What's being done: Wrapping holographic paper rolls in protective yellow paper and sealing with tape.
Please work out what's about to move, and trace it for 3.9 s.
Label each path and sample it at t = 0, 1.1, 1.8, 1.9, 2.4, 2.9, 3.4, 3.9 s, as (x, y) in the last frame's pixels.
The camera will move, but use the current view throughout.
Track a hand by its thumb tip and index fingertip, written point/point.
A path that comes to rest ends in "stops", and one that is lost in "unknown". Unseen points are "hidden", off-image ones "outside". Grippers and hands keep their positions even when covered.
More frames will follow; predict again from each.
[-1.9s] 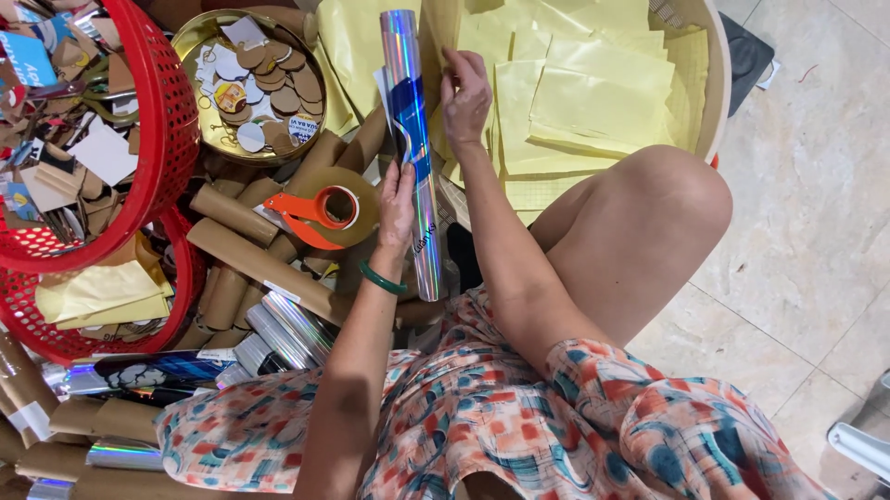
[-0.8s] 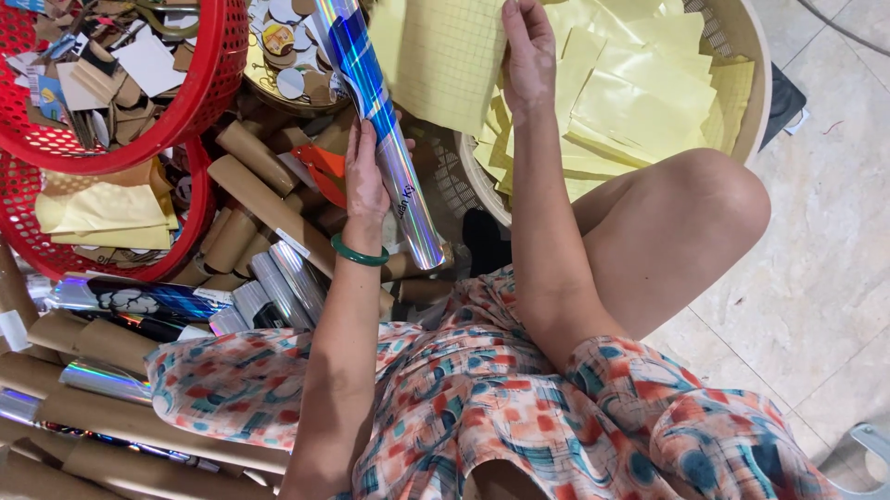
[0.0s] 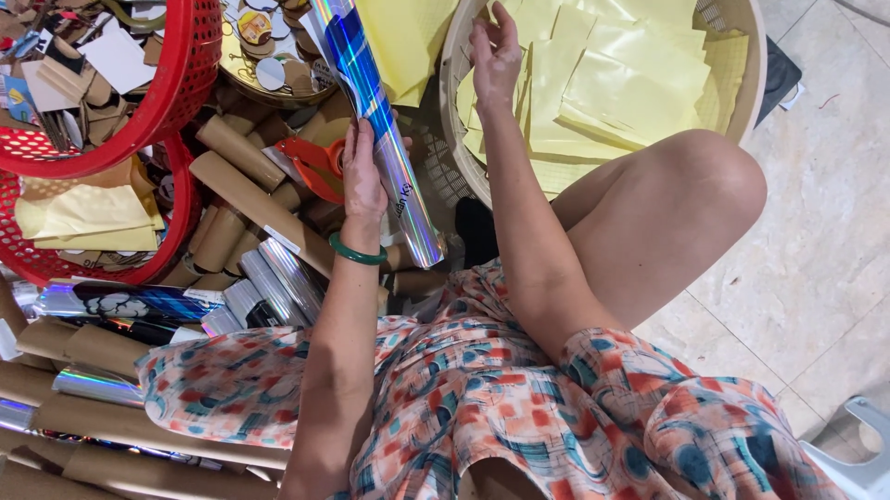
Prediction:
blue and silver holographic paper roll: (378, 118) (414, 113) (426, 111) (424, 111) (412, 110) (391, 110) (361, 106) (321, 106)
long yellow gridded paper sheet: (410, 42) (410, 42) (410, 42) (410, 42) (410, 42) (434, 68) (453, 83) (412, 111)
left hand: (360, 120)/(375, 103) (406, 119)/(407, 100) (417, 119)/(414, 98) (417, 117)/(416, 97) (401, 114)/(402, 97) (373, 108)/(388, 90) (341, 105)/(347, 84) (295, 111)/(313, 88)
right hand: (477, 27)/(493, 3) (516, 29)/(521, 12) (485, 92)/(496, 75) (475, 88)/(494, 70) (442, 48)/(454, 9) (434, 18)/outside (387, 43)/(361, 37) (409, 41)/outside

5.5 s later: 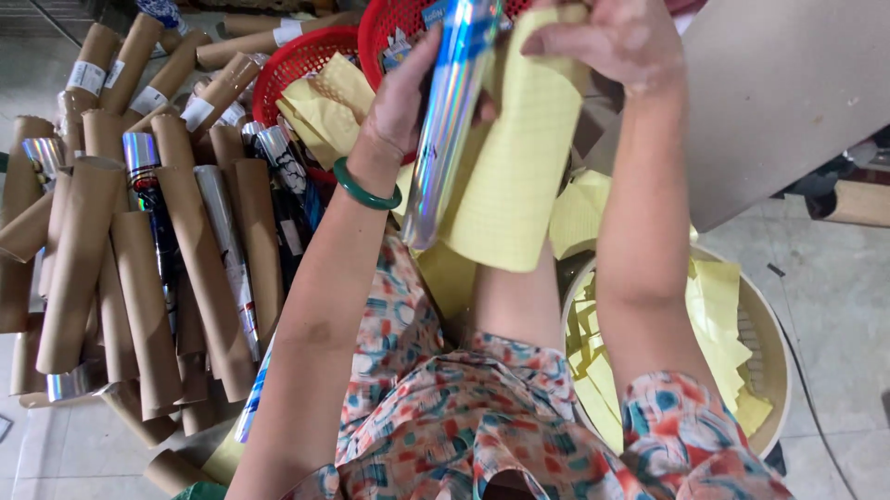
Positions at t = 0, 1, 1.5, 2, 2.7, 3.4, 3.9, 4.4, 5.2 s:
blue and silver holographic paper roll: (460, 62) (478, 76) (502, 151) (443, 135) (403, 183) (410, 137) (409, 92) (382, 67) (459, 152)
long yellow gridded paper sheet: (521, 146) (511, 196) (518, 201) (457, 206) (485, 174) (490, 144) (506, 109) (493, 93) (468, 207)
left hand: (432, 25)/(494, 47) (489, 113)/(455, 51) (512, 179)/(490, 157) (459, 149)/(426, 133) (431, 191)/(398, 166) (439, 142)/(401, 119) (443, 92)/(410, 65) (487, 46)/(468, 48) (475, 173)/(452, 134)
right hand: (548, 40)/(555, 28) (586, 117)/(568, 60) (597, 173)/(597, 139) (453, 171)/(451, 145) (589, 141)/(595, 135) (473, 210)/(470, 172) (487, 116)/(484, 116) (536, 107)/(537, 114) (454, 238)/(450, 196)

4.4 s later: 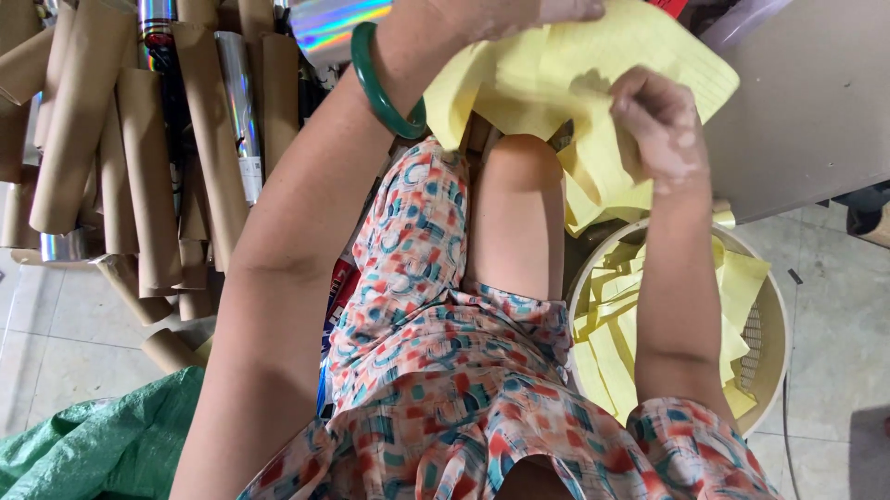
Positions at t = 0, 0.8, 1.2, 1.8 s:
blue and silver holographic paper roll: (459, 4) (508, 124) (482, 167) (447, 183)
long yellow gridded paper sheet: (577, 76) (497, 184) (477, 175) (462, 182)
left hand: (594, 20)/(566, 11) (518, 153)/(506, 101) (492, 197)/(483, 139) (464, 213)/(463, 158)
right hand: (615, 104)/(614, 114) (474, 215)/(482, 167) (528, 169)/(536, 150) (591, 126)/(589, 116)

